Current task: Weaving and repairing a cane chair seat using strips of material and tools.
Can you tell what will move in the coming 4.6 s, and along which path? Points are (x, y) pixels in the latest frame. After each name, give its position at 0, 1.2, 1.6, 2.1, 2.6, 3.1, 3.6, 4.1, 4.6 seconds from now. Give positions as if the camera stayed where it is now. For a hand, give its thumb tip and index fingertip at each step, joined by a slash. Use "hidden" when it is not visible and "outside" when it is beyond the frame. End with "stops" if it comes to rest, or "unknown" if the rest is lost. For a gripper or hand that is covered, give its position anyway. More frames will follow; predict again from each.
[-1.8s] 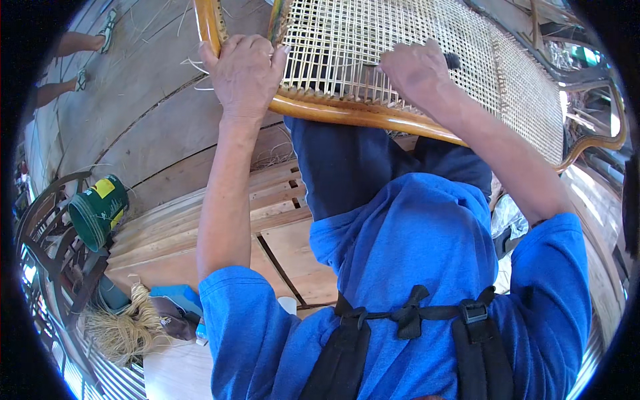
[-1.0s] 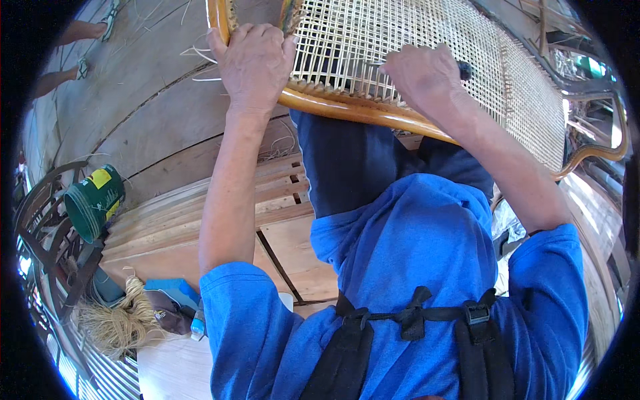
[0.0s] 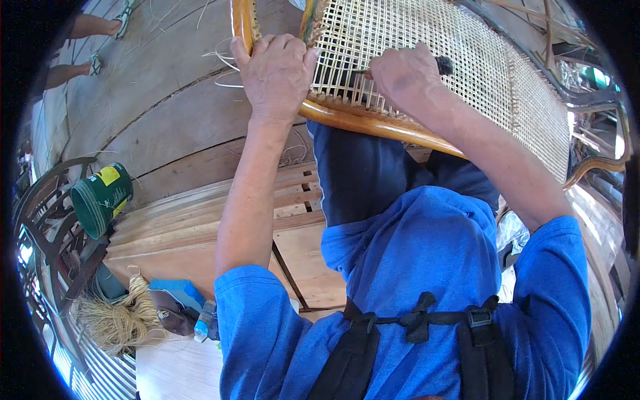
black-handled knife: (415, 68) (369, 80) (352, 71) (341, 70) (438, 93) (444, 116) (450, 118) (447, 105) (438, 98)
left hand: (313, 47)/(300, 52) (312, 51)/(298, 52) (312, 55)/(298, 58) (309, 51)/(292, 54) (299, 58)/(287, 59) (299, 54)/(286, 57) (300, 55)/(290, 59) (298, 57)/(286, 61) (285, 61)/(274, 64)
right hand: (384, 76)/(384, 78) (360, 76)/(370, 79) (351, 73)/(363, 73) (342, 72)/(350, 75) (424, 83)/(426, 85) (436, 102)/(432, 108) (443, 97)/(440, 104) (440, 94)/(437, 94) (432, 91)/(428, 95)

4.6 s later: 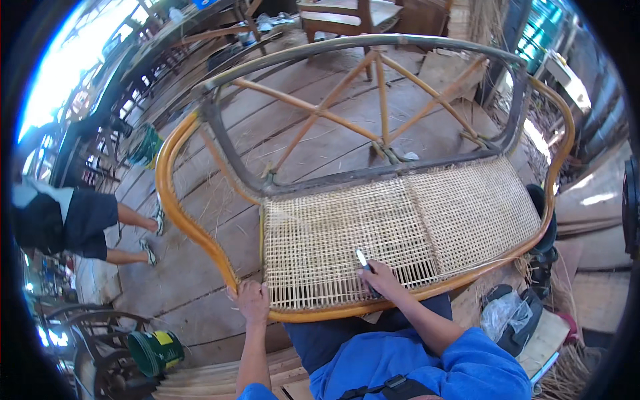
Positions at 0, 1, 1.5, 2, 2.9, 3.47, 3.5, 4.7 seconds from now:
black-handled knife: (368, 273) (334, 282) (331, 288) (339, 288) (328, 287) (408, 326) (412, 323) (264, 287)
left hand: (265, 287)/(260, 289) (310, 297)/(304, 291) (313, 299)/(305, 292) (314, 300)/(303, 295) (313, 302)/(302, 290) (402, 340)/(400, 309) (405, 339)/(404, 308) (253, 269)/(249, 273)
right hand: (360, 272)/(362, 274) (333, 287)/(343, 280) (329, 294)/(338, 285) (334, 294)/(344, 286) (330, 293)/(336, 284) (407, 318)/(399, 314) (416, 313)/(408, 312) (395, 310)/(401, 299)

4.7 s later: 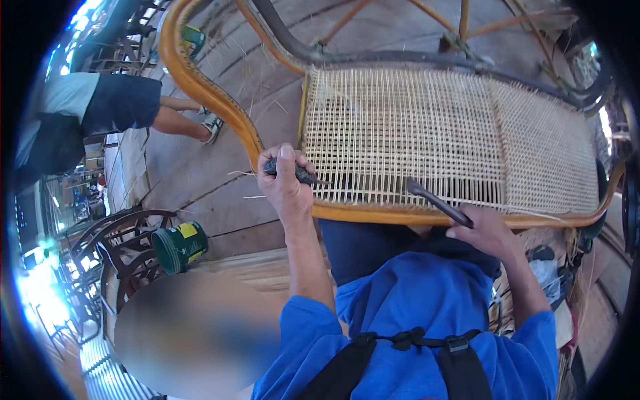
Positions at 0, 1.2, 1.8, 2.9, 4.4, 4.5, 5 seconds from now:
black-handled knife: (298, 174) (337, 159) (340, 159) (362, 153) (383, 157) (391, 157) (393, 157)
hammer with wrapped handle: (455, 214) (427, 209) (431, 209) (436, 214) (456, 218) (456, 218) (463, 219)
left hand: (287, 149)/(280, 153) (345, 143)/(338, 145) (349, 142)/(342, 145) (376, 138)/(370, 143) (394, 142)/(389, 148) (404, 144)/(399, 148) (406, 144)/(400, 147)
right hand: (452, 234)/(460, 222) (411, 213)/(418, 207) (414, 212)/(423, 208) (420, 218)/(428, 214) (442, 221)/(450, 219) (442, 222)/(450, 220) (449, 223)/(457, 219)

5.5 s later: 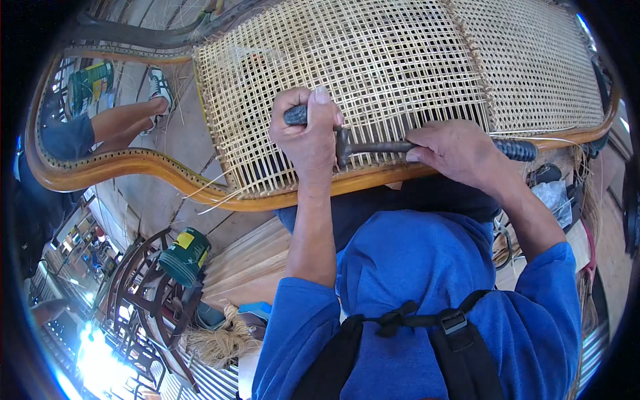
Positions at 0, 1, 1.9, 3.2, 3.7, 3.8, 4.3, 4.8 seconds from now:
black-handled knife: (305, 116) (326, 109) (351, 97) (220, 172) (202, 181) (209, 174) (195, 184) (195, 183)
hammer with wrapped handle: (435, 148) (450, 152) (462, 168) (360, 168) (354, 170) (352, 168) (341, 172) (330, 166)
left hand: (320, 92)/(313, 99) (340, 84)/(334, 90) (370, 74)/(361, 82) (203, 155)/(211, 161) (180, 168)/(186, 171) (192, 156)/(198, 161) (176, 170)/(182, 174) (181, 163)/(194, 176)
right hand: (415, 156)/(425, 148) (436, 159)/(438, 148) (444, 174)/(450, 165) (341, 183)/(355, 171) (335, 185)/(350, 175) (332, 182)/(348, 173) (321, 185)/(337, 175) (309, 178)/(326, 167)

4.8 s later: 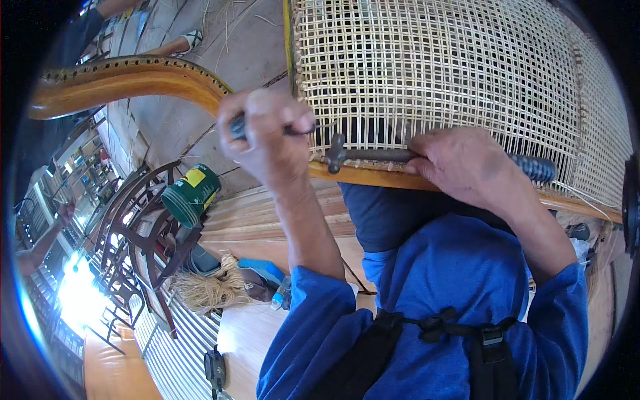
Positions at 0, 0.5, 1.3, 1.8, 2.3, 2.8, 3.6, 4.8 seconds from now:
black-handled knife: (273, 128) (280, 114) (348, 101) (365, 110) (380, 111) (407, 113) (443, 103) (426, 82)
hammer with wrapped handle: (440, 159) (434, 150) (478, 179) (497, 187) (500, 187) (511, 189) (519, 190) (492, 217)
left hand: (259, 92)/(271, 117) (274, 81)/(281, 102) (361, 70)/(355, 80) (369, 70)/(365, 88) (385, 72)/(373, 83) (422, 77)/(411, 86) (461, 75)/(451, 85) (454, 84)/(433, 64)
right hand: (414, 163)/(431, 156) (408, 155)/(424, 150) (454, 184)/(468, 176) (478, 192)/(492, 185) (481, 192)/(492, 187) (494, 190)/(506, 188) (502, 194)/(513, 190) (498, 186)/(489, 188)

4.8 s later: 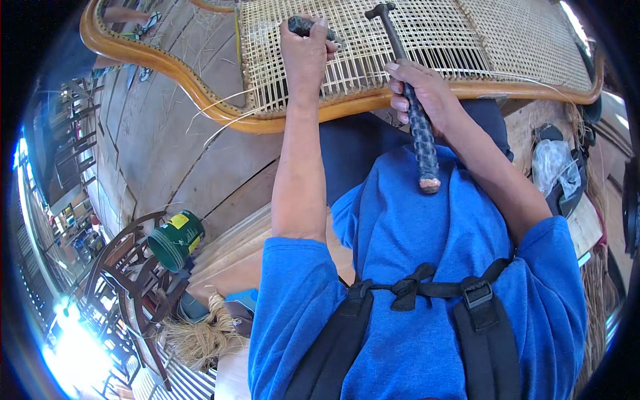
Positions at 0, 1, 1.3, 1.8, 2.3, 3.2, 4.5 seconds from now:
black-handled knife: (313, 30) (326, 31) (312, 39) (317, 40) (312, 33) (316, 29) (333, 31)
hammer with wrapped handle: (412, 98) (397, 113) (404, 117) (404, 117) (408, 112) (399, 107) (406, 108)
left hand: (327, 21)/(315, 21) (346, 28)/(328, 23) (328, 32)/(315, 32) (330, 34)/(317, 34) (326, 27)/(314, 27) (331, 23)/(319, 24) (350, 24)/(336, 24)
right hand: (392, 64)/(393, 76) (381, 75)/(379, 91) (390, 78)/(385, 96) (391, 79)/(385, 96) (396, 70)/(390, 89) (391, 68)/(385, 84) (390, 71)/(388, 90)

